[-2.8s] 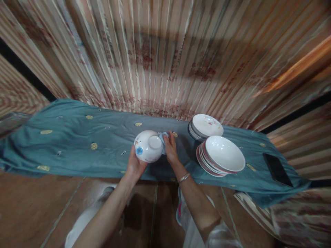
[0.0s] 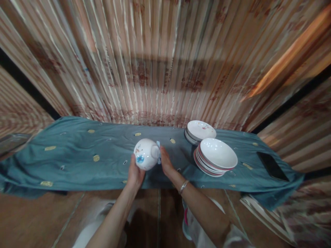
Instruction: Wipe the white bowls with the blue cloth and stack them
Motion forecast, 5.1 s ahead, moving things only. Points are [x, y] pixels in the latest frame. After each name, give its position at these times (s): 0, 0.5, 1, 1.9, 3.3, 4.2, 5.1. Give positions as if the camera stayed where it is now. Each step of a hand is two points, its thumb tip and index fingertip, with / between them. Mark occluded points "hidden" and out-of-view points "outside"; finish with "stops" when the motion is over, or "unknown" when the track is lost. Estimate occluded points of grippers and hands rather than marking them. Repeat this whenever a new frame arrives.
light blue cloth: [159, 152] [154, 158] [146, 162] [153, 143] [163, 146] [156, 158] [146, 171]
left hand: [134, 154]/[139, 148] [131, 156]/[138, 149] [131, 153]/[141, 150] [144, 152]/[151, 153] [139, 151]/[145, 148] [134, 152]/[143, 147] [132, 154]/[144, 149]
right hand: [161, 146]/[156, 145] [149, 163]/[156, 151] [140, 181]/[140, 164] [157, 150]/[152, 141] [164, 145]/[161, 141] [155, 156]/[158, 148] [148, 186]/[143, 169]

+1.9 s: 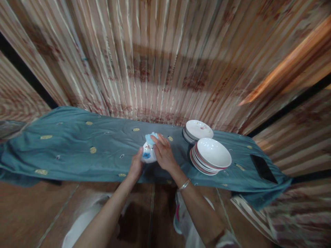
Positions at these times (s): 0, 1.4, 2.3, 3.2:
white bowl with blue flower pattern: [150, 151] [148, 147] [143, 148] [143, 148]
light blue cloth: [152, 139] [160, 143] [153, 154] [142, 166]
left hand: [142, 147]/[148, 148] [136, 145]/[143, 143] [131, 147]/[141, 142] [129, 148]/[142, 144]
right hand: [155, 146]/[150, 137] [162, 141]/[159, 138] [152, 152]/[155, 144] [144, 180]/[140, 164]

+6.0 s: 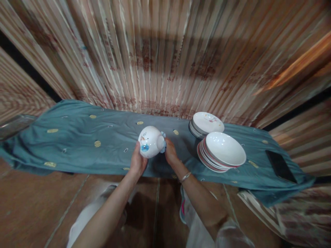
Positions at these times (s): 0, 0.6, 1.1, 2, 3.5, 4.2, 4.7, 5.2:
light blue cloth: hidden [159, 144] [154, 151] [155, 139] [160, 148] [158, 140] [160, 144] [163, 139]

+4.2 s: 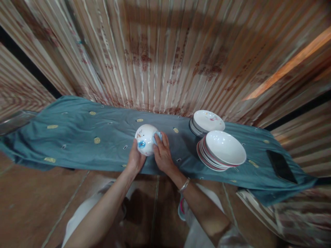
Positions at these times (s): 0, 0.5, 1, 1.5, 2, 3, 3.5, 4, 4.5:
white bowl with blue flower pattern: [147, 140] [147, 139] [148, 139] [147, 139] [152, 136] [157, 145] [156, 145] [163, 142] [165, 142]
light blue cloth: [157, 138] [159, 141] [162, 137] [158, 139] [171, 142] [167, 137] [162, 140] [163, 145] [157, 143]
left hand: [136, 138]/[142, 133] [136, 138]/[142, 132] [136, 138]/[142, 132] [136, 138]/[142, 133] [155, 141]/[152, 139] [160, 161]/[161, 145] [148, 147]/[150, 147] [154, 142]/[153, 139] [155, 142]/[154, 139]
right hand: [154, 146]/[154, 135] [160, 150]/[153, 143] [161, 145]/[157, 134] [158, 148]/[152, 141] [172, 142]/[166, 137] [172, 138]/[171, 128] [163, 146]/[160, 143] [166, 150]/[160, 149] [157, 144]/[153, 139]

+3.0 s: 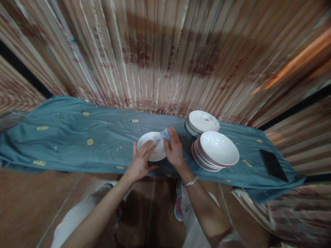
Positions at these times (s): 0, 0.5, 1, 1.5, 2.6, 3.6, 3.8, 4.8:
white bowl with blue flower pattern: [152, 146] [151, 147] [158, 143] [160, 143] [162, 147] stops
light blue cloth: [162, 138] [157, 141] [158, 146] [152, 144] [169, 143] [156, 146] stops
left hand: [155, 163]/[156, 147] [143, 149]/[145, 148] [149, 144]/[148, 141] [149, 144]/[149, 140] [154, 147]/[152, 139] stops
right hand: [166, 139]/[166, 129] [158, 147]/[155, 145] [161, 151]/[156, 150] [152, 145]/[148, 141] [172, 143]/[172, 143] [156, 150]/[152, 141] [158, 146]/[154, 137] [158, 145]/[153, 138]

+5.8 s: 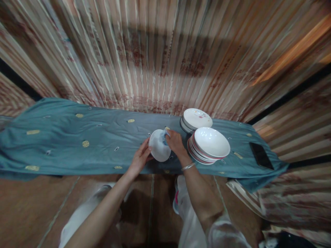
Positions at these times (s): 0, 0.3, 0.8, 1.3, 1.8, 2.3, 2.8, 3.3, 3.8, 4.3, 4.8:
light blue cloth: [165, 136] [154, 136] [152, 148] [164, 149] [158, 143] [161, 155] [168, 141] [157, 137] [152, 145] [162, 159] [167, 141]
left hand: [153, 146]/[150, 138] [152, 146]/[150, 138] [147, 144]/[150, 139] [154, 148]/[150, 139] [155, 149]/[150, 139] [154, 148]/[149, 139] [154, 147]/[150, 139] [155, 148]/[151, 139] [147, 144]/[152, 142] [153, 149]/[149, 140] [153, 148]/[150, 140]
right hand: [166, 135]/[164, 133] [156, 136]/[151, 130] [154, 154]/[147, 150] [165, 157]/[159, 157] [158, 145]/[155, 138] [160, 158]/[154, 158] [169, 145]/[164, 143] [159, 136]/[155, 130] [153, 149]/[148, 148] [161, 159]/[156, 162] [166, 146]/[162, 143]

